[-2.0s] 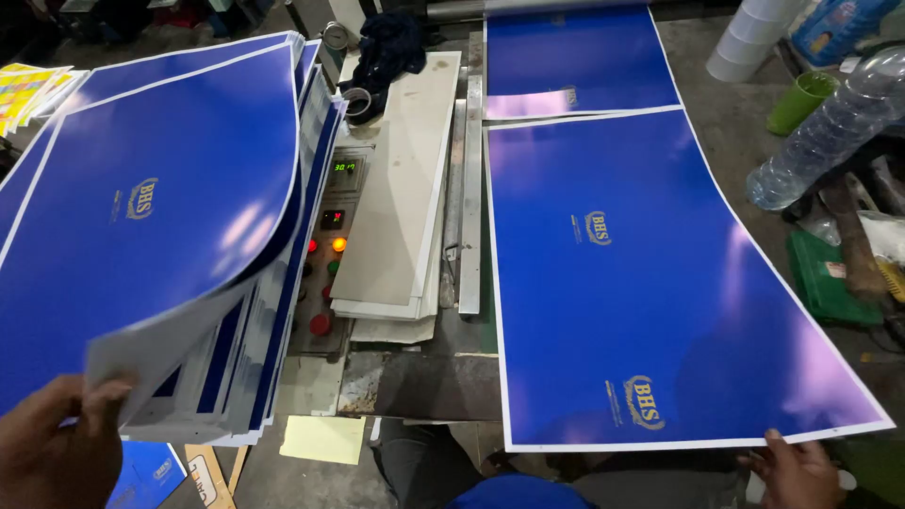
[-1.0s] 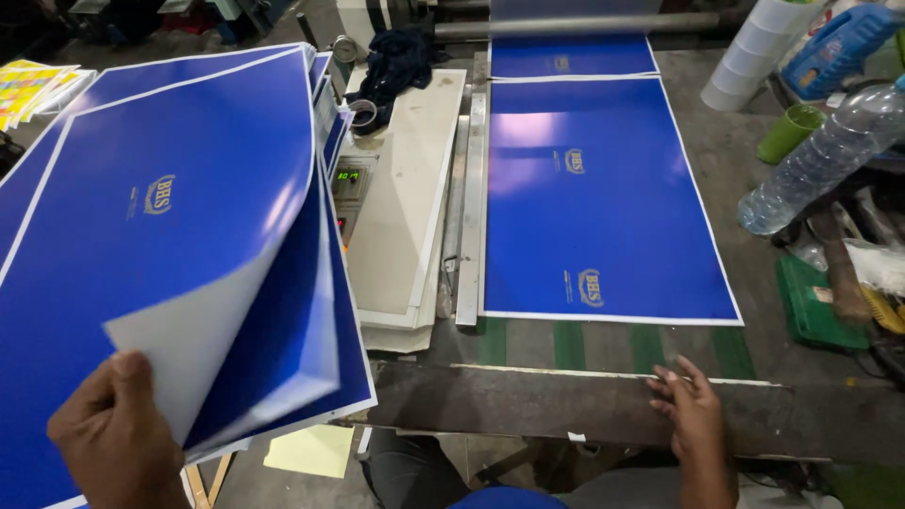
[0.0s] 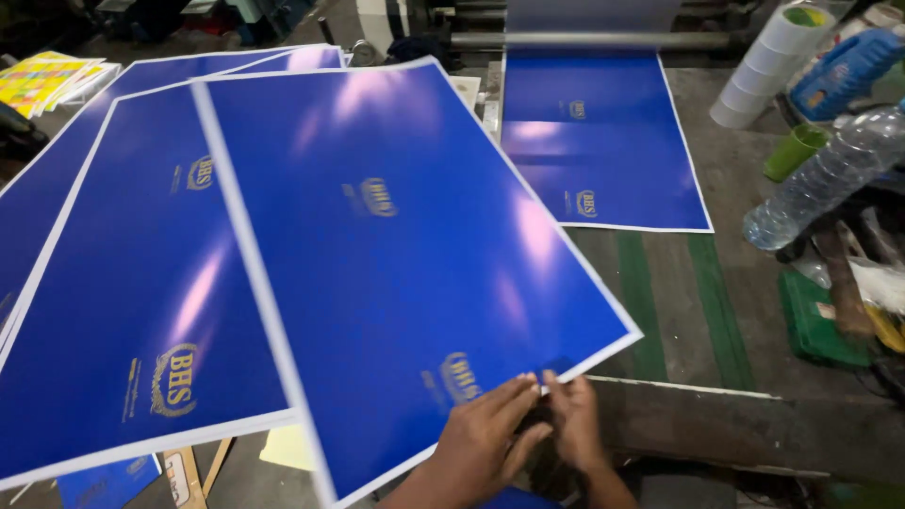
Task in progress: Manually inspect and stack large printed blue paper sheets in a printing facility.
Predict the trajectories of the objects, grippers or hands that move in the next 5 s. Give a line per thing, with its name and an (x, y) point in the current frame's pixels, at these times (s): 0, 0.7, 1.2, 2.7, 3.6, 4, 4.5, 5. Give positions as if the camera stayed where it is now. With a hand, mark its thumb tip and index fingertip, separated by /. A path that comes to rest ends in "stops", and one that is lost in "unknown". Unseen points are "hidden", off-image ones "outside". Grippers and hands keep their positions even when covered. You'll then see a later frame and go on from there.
blue BHS printed sheet: (396, 262) (618, 300) (628, 303) (594, 79) stops
blue BHS printed sheet: (149, 276) (213, 250) (212, 237) (491, 280) (632, 300) (625, 293) (625, 265) (593, 82)
blue BHS printed sheet: hidden hidden (338, 312) (338, 312) (218, 243) (269, 240) (275, 243) (320, 251)
left hand: (541, 426)/(530, 384) (317, 408)/(316, 367) (248, 331)/(243, 330) (451, 412)/(443, 377) (294, 352)/(289, 333) (382, 365)/(380, 349) (379, 361)/(380, 354) (474, 376)/(472, 343)
right hand: (549, 373)/(546, 373) (753, 448)/(756, 431) (741, 461)/(750, 442) (627, 390)/(627, 377) (796, 471)/(810, 454) (782, 475)/(789, 462) (750, 428)/(754, 415) (687, 392)/(694, 376)

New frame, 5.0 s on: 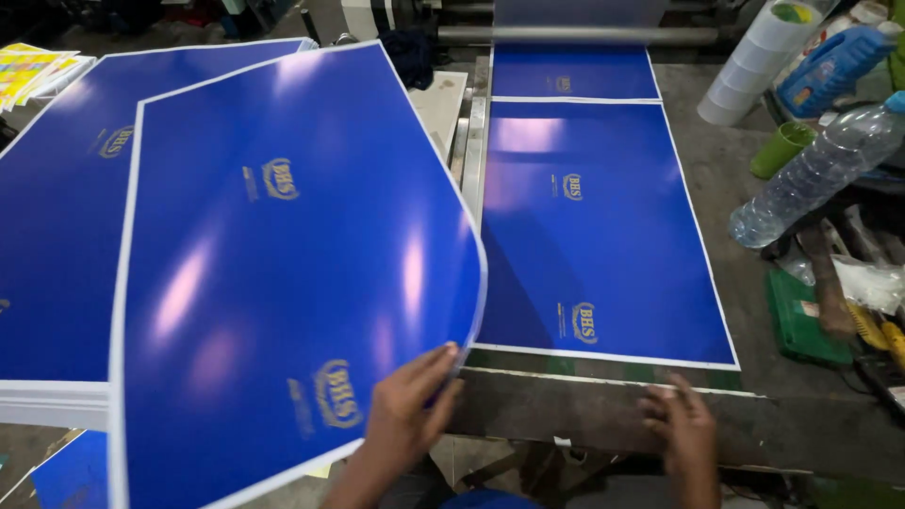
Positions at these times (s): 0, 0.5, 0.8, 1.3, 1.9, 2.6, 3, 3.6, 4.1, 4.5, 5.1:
blue BHS printed sheet: (290, 262) (465, 286) (548, 286) (616, 293) (617, 309) (606, 273) (554, 64) stops
blue BHS printed sheet: hidden (85, 211) (85, 211) (85, 211) (134, 184) (165, 236) (123, 242) (285, 288) (460, 307) (564, 300) (612, 318)
blue BHS printed sheet: hidden hidden hidden hidden hidden hidden (274, 267) (274, 267) (274, 267) (199, 268) (207, 250)
left hand: (455, 382)/(453, 348) (540, 440)/(540, 403) (298, 338)/(305, 331) (172, 366)/(145, 363) (134, 337)/(123, 361) (255, 370)/(246, 364) (158, 353)/(154, 346) (508, 376)/(507, 365) (430, 393)/(427, 370) (338, 397)/(345, 350) (318, 361)/(317, 335)
right hand: (671, 392)/(677, 375) (582, 395)/(579, 385) (671, 400)/(685, 379) (715, 417)/(721, 398) (755, 463)/(762, 445) (713, 428)/(712, 425) (707, 400)/(720, 397) (495, 423)/(497, 377) (608, 392)/(606, 389) (723, 427)/(732, 410) (781, 486)/(792, 465)

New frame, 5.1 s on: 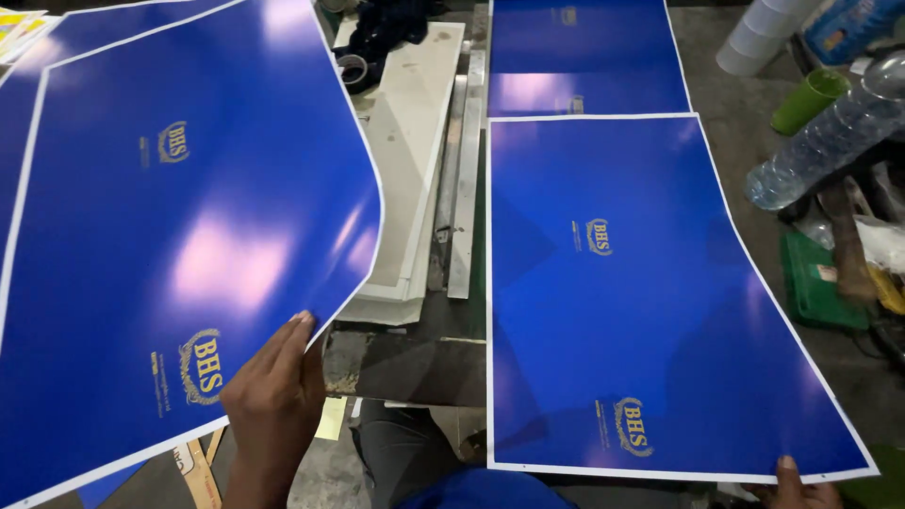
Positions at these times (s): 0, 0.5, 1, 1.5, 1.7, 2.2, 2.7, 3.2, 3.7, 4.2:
blue BHS printed sheet: (629, 297) (614, 257) (604, 41) stops
blue BHS printed sheet: (177, 233) (184, 228) (181, 231) (396, 251) (480, 250) (553, 264) (640, 281) (645, 283) (620, 260) (607, 21)
blue BHS printed sheet: hidden hidden hidden (63, 177) (63, 177) (63, 177) (87, 153) (147, 223) (148, 222) (163, 247)
left hand: (314, 343)/(311, 317) (322, 337)/(317, 314) (337, 347)/(333, 316) (529, 390)/(519, 353) (428, 351)/(419, 331) (181, 331)/(117, 329) (63, 329)/(44, 326) (289, 325)/(272, 334) (309, 323)/(294, 329) (351, 369)/(348, 357)
right hand: (784, 454)/(797, 433) (740, 426)/(744, 414) (722, 389)/(743, 380) (548, 358)/(538, 350) (602, 364)/(601, 357) unknown

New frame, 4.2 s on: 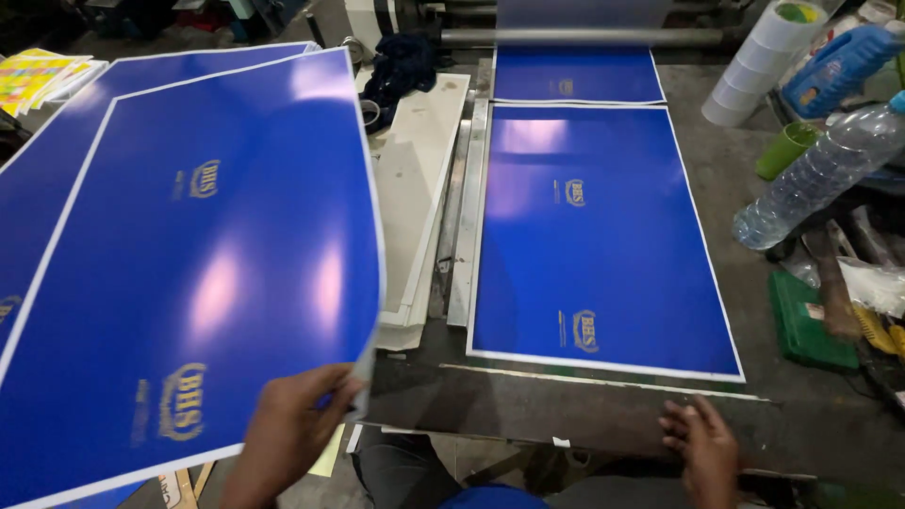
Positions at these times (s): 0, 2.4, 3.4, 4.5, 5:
blue BHS printed sheet: (198, 262) (632, 319) (590, 207) (588, 98) (588, 98)
blue BHS printed sheet: hidden hidden (167, 229) (488, 275) (550, 292)
right hand: (688, 408)/(695, 395) (769, 475)/(774, 459) (665, 316)/(661, 310) (610, 382)/(611, 375) unknown

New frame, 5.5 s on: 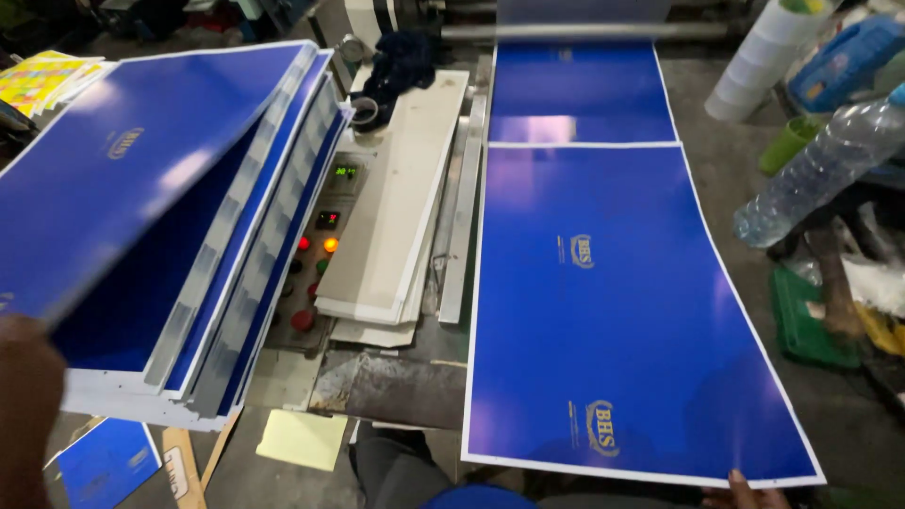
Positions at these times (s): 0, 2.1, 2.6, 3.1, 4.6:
blue BHS printed sheet: (611, 304) (498, 91) stops
blue BHS printed sheet: (113, 177) hidden hidden hidden (531, 80)
blue BHS printed sheet: hidden (52, 244) (25, 230) (142, 230) (260, 271)
left hand: (109, 360)/(80, 377) (169, 359)/(144, 381) (31, 305)/(18, 330) (276, 313)/(260, 343) (516, 358)/(512, 332)

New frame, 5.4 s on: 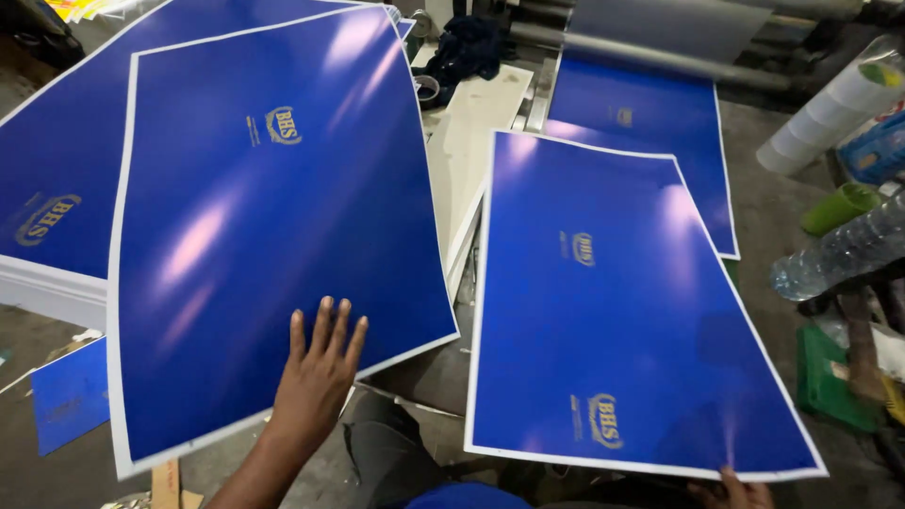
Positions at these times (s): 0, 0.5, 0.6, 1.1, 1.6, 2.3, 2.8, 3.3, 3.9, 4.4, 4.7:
blue BHS printed sheet: (558, 313) (654, 348) (662, 346) (642, 322) (656, 112) stops
blue BHS printed sheet: (276, 226) (230, 182) (248, 184) (255, 191) (262, 185) (469, 263) (548, 306) (629, 334) (640, 346) (628, 307) (619, 262)
blue BHS printed sheet: hidden hidden hidden hidden hidden (207, 136) (207, 136) (207, 136) (224, 90) (226, 164) (216, 160)
left hand: (342, 367)/(363, 318) (249, 279)/(242, 283) (256, 286)/(251, 292) (274, 297)/(273, 298) (295, 309)/(294, 278) (462, 408)/(480, 378) (273, 312)/(251, 292) (184, 321)/(146, 300) (266, 203)/(224, 199) (294, 314)/(282, 323) (286, 314)/(277, 311)

